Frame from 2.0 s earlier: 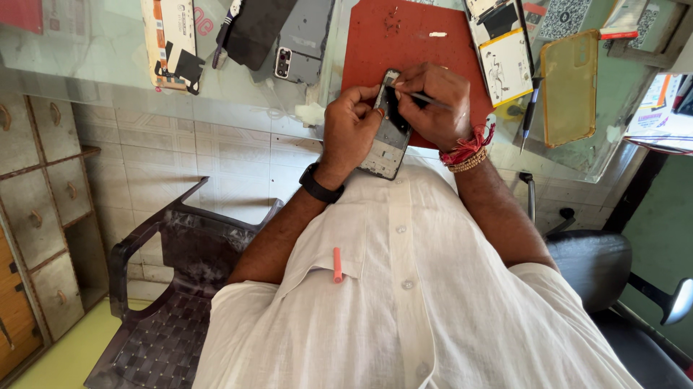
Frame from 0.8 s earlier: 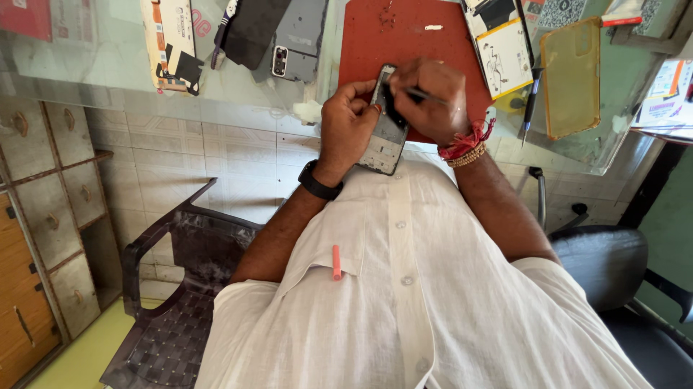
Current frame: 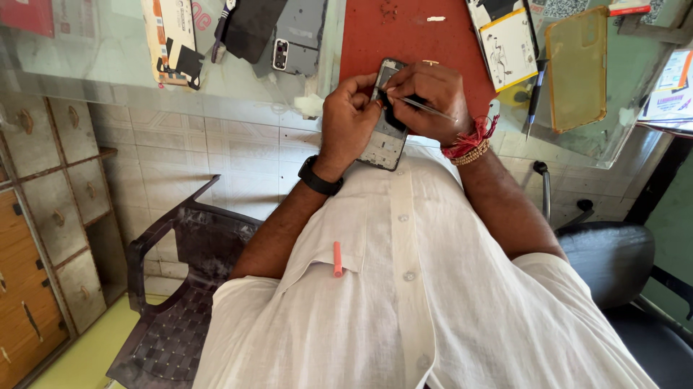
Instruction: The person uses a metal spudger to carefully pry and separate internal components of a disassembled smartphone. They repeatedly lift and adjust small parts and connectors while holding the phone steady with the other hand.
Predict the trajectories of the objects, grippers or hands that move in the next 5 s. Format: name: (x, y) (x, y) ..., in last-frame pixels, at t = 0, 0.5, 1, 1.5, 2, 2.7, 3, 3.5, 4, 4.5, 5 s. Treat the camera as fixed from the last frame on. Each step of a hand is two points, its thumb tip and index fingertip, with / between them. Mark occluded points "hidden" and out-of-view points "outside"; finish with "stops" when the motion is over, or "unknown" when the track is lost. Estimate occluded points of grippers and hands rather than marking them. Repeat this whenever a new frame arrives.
metal spudger: (421, 106) (416, 109) (423, 94) (426, 79) (429, 80) (434, 70) (430, 74) (430, 75) (430, 73) (429, 73) (447, 61)
left hand: (380, 100)/(378, 79) (379, 100)/(379, 78) (379, 103)/(379, 79) (381, 100)/(382, 62) (380, 100)/(381, 63) (379, 100)/(382, 63) (380, 98)/(381, 62) (379, 100)/(381, 64) (379, 100)/(380, 64) (378, 101)/(380, 63) (375, 101)/(375, 68)
right hand: (393, 98)/(399, 95) (389, 102)/(396, 99) (393, 88)/(400, 89) (401, 72)/(408, 66) (399, 73)/(405, 68) (401, 65)/(406, 62) (400, 68)/(403, 65) (401, 68)/(406, 66) (399, 66)/(405, 65) (401, 61)/(407, 59) (418, 48)/(423, 45)

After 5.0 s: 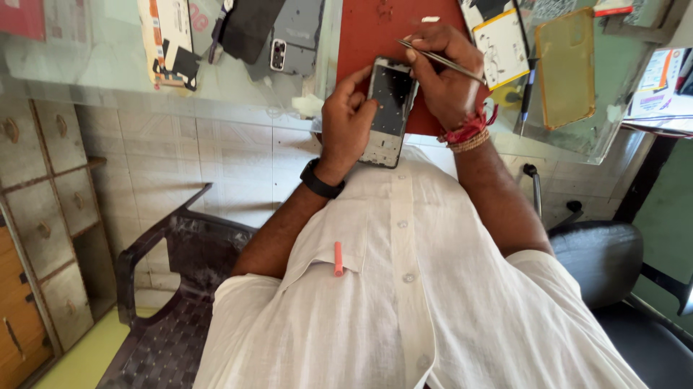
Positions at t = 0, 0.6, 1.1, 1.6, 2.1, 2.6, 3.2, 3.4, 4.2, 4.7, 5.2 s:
disassembled smartphone frame: (388, 112) (402, 93) (403, 114) (399, 117) stops
metal spudger: (442, 61) (473, 95) (423, 80) (414, 84) (409, 85) (411, 84) (412, 85) (414, 85) (414, 86) stops
left hand: (371, 101)/(370, 69) (392, 97)/(367, 51) (383, 92)/(386, 88) (375, 92)/(381, 91) (376, 91)/(381, 91) (377, 91)/(382, 92) (376, 91)/(381, 90) (376, 91)/(382, 91) (374, 95)/(381, 88) stops
right hand: (413, 48)/(418, 45) (446, 83)/(451, 73) (392, 79)/(393, 70) (384, 84)/(387, 79) (384, 86)/(387, 81) (384, 85)/(388, 79) (385, 85)/(388, 80) (384, 85)/(389, 80) (383, 82)/(387, 79) (380, 82)/(385, 80) (384, 81)/(392, 78)

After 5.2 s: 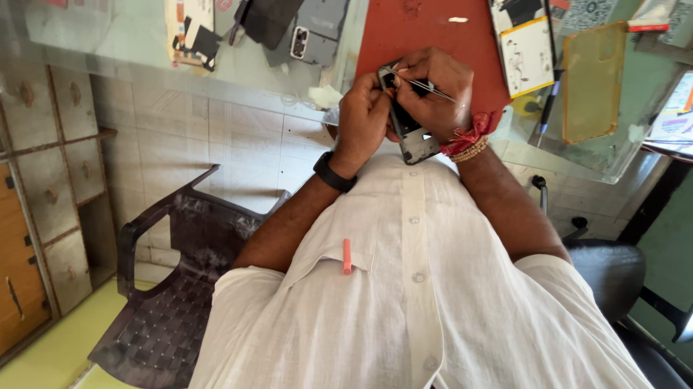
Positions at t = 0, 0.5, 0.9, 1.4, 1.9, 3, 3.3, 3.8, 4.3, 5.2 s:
disassembled smartphone frame: (408, 113) (407, 98) stops
metal spudger: (429, 89) (415, 86) (412, 86) (416, 84) (417, 81) (411, 91) (413, 92) (416, 87) (420, 77) (414, 87)
right hand: (400, 75)/(408, 73) (387, 82)/(393, 78) (387, 82)/(391, 77) (386, 81)/(388, 78) (387, 76)/(391, 73) (386, 86)/(388, 81) (389, 87)/(388, 82) (386, 79)/(389, 76) (393, 74)/(395, 71) (385, 83)/(390, 79)

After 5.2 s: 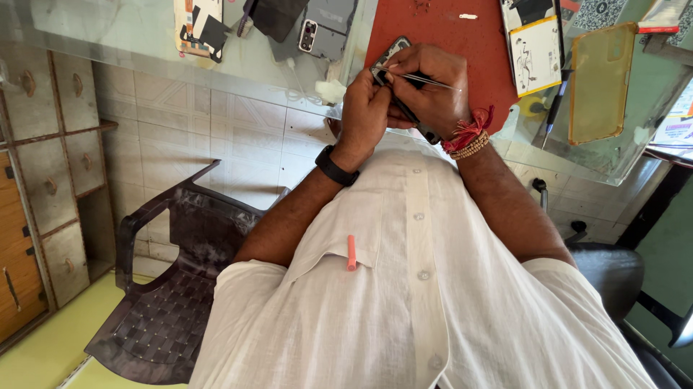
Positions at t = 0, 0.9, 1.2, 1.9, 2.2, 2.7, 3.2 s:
metal spudger: (422, 79) (431, 69) (445, 63) (417, 110) (462, 72) (446, 65) (439, 57)
left hand: (387, 80)/(393, 77) (388, 83)/(393, 77) (392, 83)/(395, 76) (393, 102)/(400, 76) (388, 73)/(398, 81) (384, 75)/(388, 65) (385, 78)/(387, 64)
right hand: (393, 74)/(398, 71) (400, 63)/(407, 61) (409, 52)/(415, 51) (401, 101)/(395, 90) (449, 63)/(444, 35) (422, 61)/(423, 51) (411, 54)/(414, 49)

